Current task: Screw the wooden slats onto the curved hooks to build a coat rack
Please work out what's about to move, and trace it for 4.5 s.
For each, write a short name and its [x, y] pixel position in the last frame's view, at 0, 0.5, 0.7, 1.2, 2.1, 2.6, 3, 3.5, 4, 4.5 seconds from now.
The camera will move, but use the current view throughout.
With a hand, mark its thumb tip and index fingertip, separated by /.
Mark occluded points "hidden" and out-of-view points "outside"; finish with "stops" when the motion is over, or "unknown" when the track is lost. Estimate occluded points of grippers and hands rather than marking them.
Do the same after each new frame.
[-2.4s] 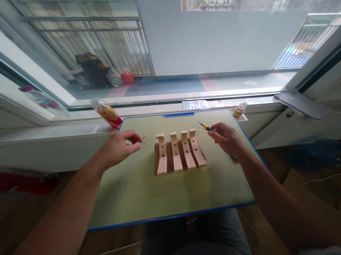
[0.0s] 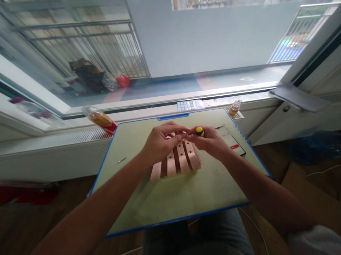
yellow and black screwdriver: [199, 132] [197, 130] [198, 130] [200, 133] [190, 143] stops
left hand: [187, 135]/[189, 132] [183, 139]/[185, 136] [183, 139]/[184, 136] [187, 144]/[187, 138] [183, 150]/[183, 143] [183, 149]/[183, 143] [183, 149]/[184, 142] stops
right hand: [185, 138]/[188, 138] [182, 135]/[186, 138] [182, 135]/[188, 138] [187, 137]/[189, 137] [186, 144]/[185, 145] [186, 144]/[188, 146] [186, 144]/[188, 146] stops

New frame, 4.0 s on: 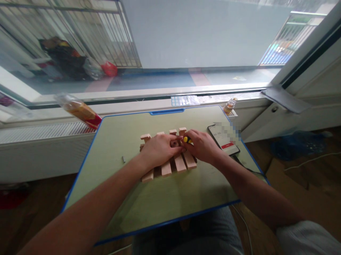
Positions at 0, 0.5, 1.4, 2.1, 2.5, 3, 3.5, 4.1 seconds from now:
yellow and black screwdriver: [188, 140] [187, 140] [197, 121] [184, 122] [185, 124] [186, 125] [184, 123] [183, 123]
right hand: [184, 141]/[184, 140] [186, 141]/[185, 142] [188, 118]/[195, 125] [181, 124]/[184, 124] [182, 126]/[185, 125] [184, 128]/[184, 126] [182, 125]/[181, 122] [181, 125]/[179, 119]

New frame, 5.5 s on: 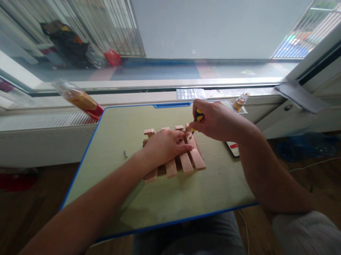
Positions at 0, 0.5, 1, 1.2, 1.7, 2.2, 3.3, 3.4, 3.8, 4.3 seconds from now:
yellow and black screwdriver: [197, 121] [197, 120] [199, 120] [200, 119] [203, 115] [202, 114] [195, 116] stops
left hand: [193, 146]/[188, 135] [193, 146]/[188, 135] [193, 146]/[187, 137] [190, 144]/[186, 140] [199, 128]/[198, 122] [201, 127]/[200, 122] [198, 125]/[196, 123] stops
right hand: [193, 125]/[198, 118] [193, 125]/[199, 118] [195, 127]/[201, 123] [197, 126]/[203, 123] [200, 123]/[207, 121] [200, 121]/[201, 113] [192, 116]/[196, 109] [197, 116]/[192, 106] [197, 117]/[195, 111] [193, 118]/[202, 112]

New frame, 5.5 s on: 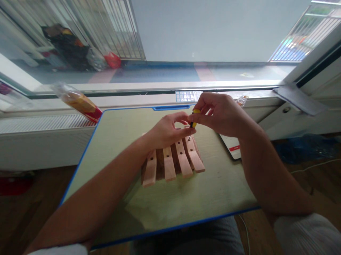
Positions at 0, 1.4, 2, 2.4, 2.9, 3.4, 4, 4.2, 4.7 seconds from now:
right hand: [189, 119]/[197, 116] [186, 118]/[198, 115] [193, 121]/[197, 117] [191, 120]/[202, 118] [189, 121]/[196, 115] [196, 119]/[191, 116] [190, 118]/[202, 118] [189, 117]/[205, 118] [199, 122]/[191, 114]

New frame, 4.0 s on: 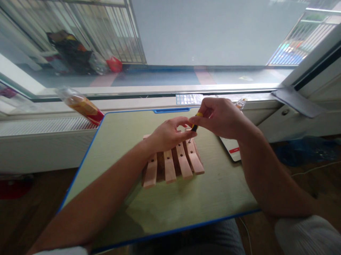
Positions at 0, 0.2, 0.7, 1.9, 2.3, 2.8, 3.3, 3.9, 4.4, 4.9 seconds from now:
right hand: [191, 121]/[202, 120] [189, 120]/[204, 120] [199, 124]/[191, 117] [192, 116]/[209, 118] [191, 119]/[204, 119] [197, 121]/[196, 120] [190, 118]/[208, 122] [198, 127]/[194, 122] [194, 122]/[205, 123] [189, 121]/[209, 125]

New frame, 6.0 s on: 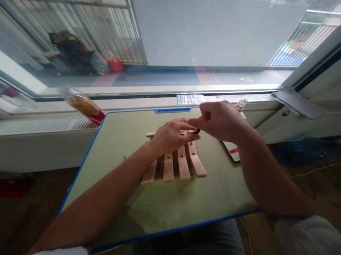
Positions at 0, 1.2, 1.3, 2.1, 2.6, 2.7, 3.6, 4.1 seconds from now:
left hand: [201, 137]/[199, 132] [201, 137]/[200, 133] [201, 137]/[200, 133] [201, 137]/[200, 133] [200, 136]/[200, 133] [200, 136]/[200, 133] [189, 136]/[197, 131] [190, 136]/[197, 131]
right hand: [192, 120]/[209, 123] [191, 123]/[207, 124] [190, 124]/[206, 124] [197, 122]/[208, 123] [195, 122]/[213, 124] [197, 126]/[208, 124] [200, 128]/[197, 125] [198, 122]/[213, 125]

